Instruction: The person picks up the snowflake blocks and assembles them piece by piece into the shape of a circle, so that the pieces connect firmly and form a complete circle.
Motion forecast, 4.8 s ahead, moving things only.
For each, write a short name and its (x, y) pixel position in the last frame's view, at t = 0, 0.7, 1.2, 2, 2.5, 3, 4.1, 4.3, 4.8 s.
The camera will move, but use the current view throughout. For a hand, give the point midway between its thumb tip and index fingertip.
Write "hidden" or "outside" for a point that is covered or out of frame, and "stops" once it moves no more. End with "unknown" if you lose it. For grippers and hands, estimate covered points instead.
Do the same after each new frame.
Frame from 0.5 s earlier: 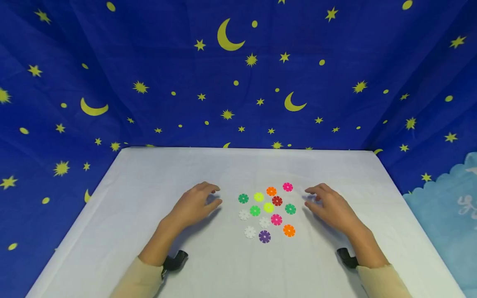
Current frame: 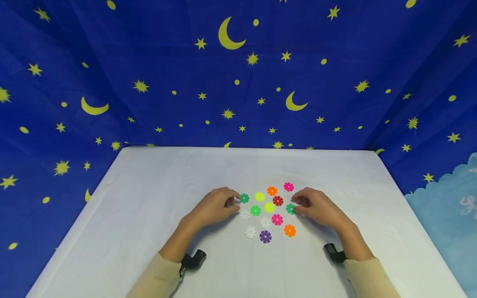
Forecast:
teal green snowflake block: (291, 209) (292, 209) (293, 209) (293, 209) (289, 208) (284, 206) (273, 207) (272, 207) (267, 210)
left hand: (238, 205) (244, 214) (240, 213) (240, 212) (242, 211) (245, 206) (248, 205) (250, 206) (251, 208)
right hand: (292, 206) (290, 208) (291, 209) (292, 210) (290, 209) (284, 206) (273, 209) (272, 209) (268, 212)

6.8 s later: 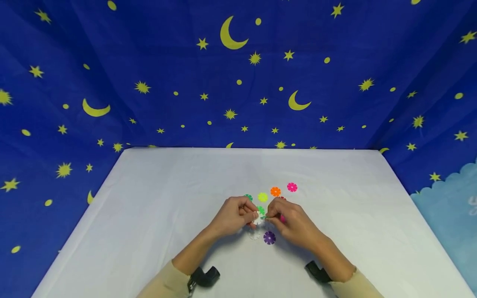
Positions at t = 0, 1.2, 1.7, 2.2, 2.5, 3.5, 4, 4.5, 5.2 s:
white snowflake block: (259, 219) (255, 215) (257, 214) (255, 208) (255, 208) (257, 210) stops
pink snowflake block: (282, 219) (282, 219) (281, 220) (281, 211) (280, 209) (275, 210) stops
right hand: (266, 221) (274, 219) (277, 223) (277, 212) (277, 210) (274, 214) (271, 215) stops

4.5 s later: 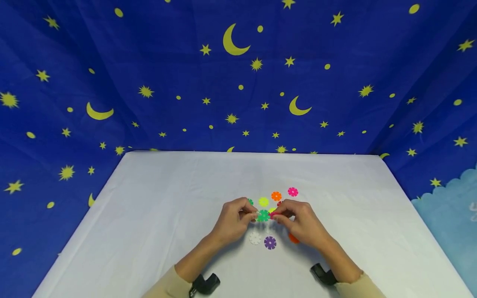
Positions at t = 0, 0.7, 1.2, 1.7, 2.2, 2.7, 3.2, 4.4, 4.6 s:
white snowflake block: (255, 215) (256, 217) (256, 208) (254, 206) (254, 204) (255, 206) (257, 209) (260, 213) (261, 214)
teal green snowflake block: (264, 215) (265, 217) (265, 212) (263, 214) (259, 214) (258, 216) (257, 219) (259, 223) (259, 224)
pink snowflake block: (274, 214) (273, 215) (274, 212) (272, 215) (262, 222) (260, 225) (258, 229) (259, 233) (258, 234)
orange snowflake block: (294, 238) (294, 238) (294, 238) (294, 238) (294, 238) (295, 236) (293, 235) (282, 213) (280, 214)
left hand: (255, 215) (257, 218) (256, 208) (256, 206) (253, 203) (253, 203) (255, 205) (258, 210) (259, 211)
right hand: (271, 219) (271, 220) (271, 218) (269, 221) (282, 225) (292, 235) (290, 237) (279, 217) (277, 217)

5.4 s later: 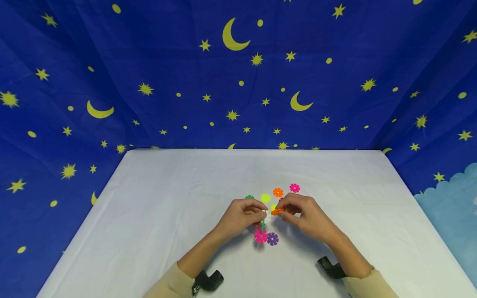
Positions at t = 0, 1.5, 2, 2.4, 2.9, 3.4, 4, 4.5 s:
orange snowflake block: (277, 212) (272, 218) (270, 214) stops
white snowflake block: (273, 225) (273, 225) (273, 225) (273, 225) (273, 225) (275, 227) (279, 213) (280, 209)
right hand: (277, 215) (269, 220) (271, 214) (270, 221) (271, 230) (273, 228) (277, 212) (279, 207)

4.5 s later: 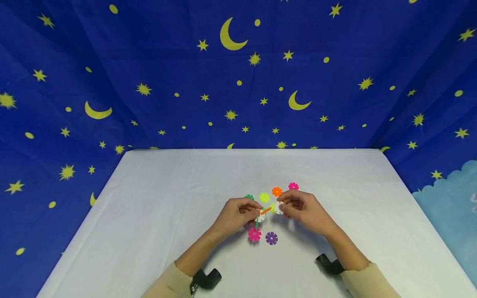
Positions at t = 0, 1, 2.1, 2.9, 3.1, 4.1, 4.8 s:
white snowflake block: (260, 216) (261, 219) (258, 225) (254, 227) (252, 225) (248, 223) (248, 222)
teal green snowflake block: (256, 225) (257, 227) (257, 235) (256, 238) (254, 236) (245, 233) (246, 232)
pink snowflake block: (255, 234) (253, 236) (257, 244) (258, 249) (255, 246) (245, 243) (245, 242)
orange snowflake block: (266, 211) (267, 214) (263, 217) (259, 218) (257, 216) (254, 216) (253, 214)
white snowflake block: (279, 208) (276, 212) (270, 212) (265, 212) (263, 210) stops
purple snowflake block: (271, 238) (271, 238) (271, 238) (271, 238) (271, 238) (271, 239) (273, 217)
right hand: (278, 206) (275, 209) (271, 209) (272, 208) (272, 212) (268, 239) (270, 218)

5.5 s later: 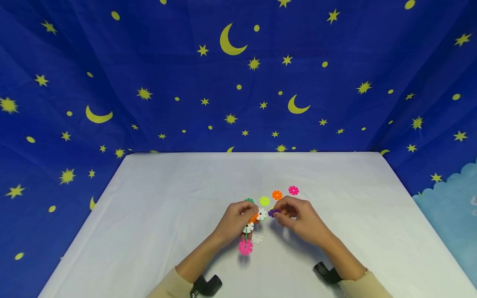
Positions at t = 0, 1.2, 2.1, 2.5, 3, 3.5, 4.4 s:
right hand: (273, 216) (270, 220) (268, 221) (271, 219) (277, 205) (273, 209) (278, 213)

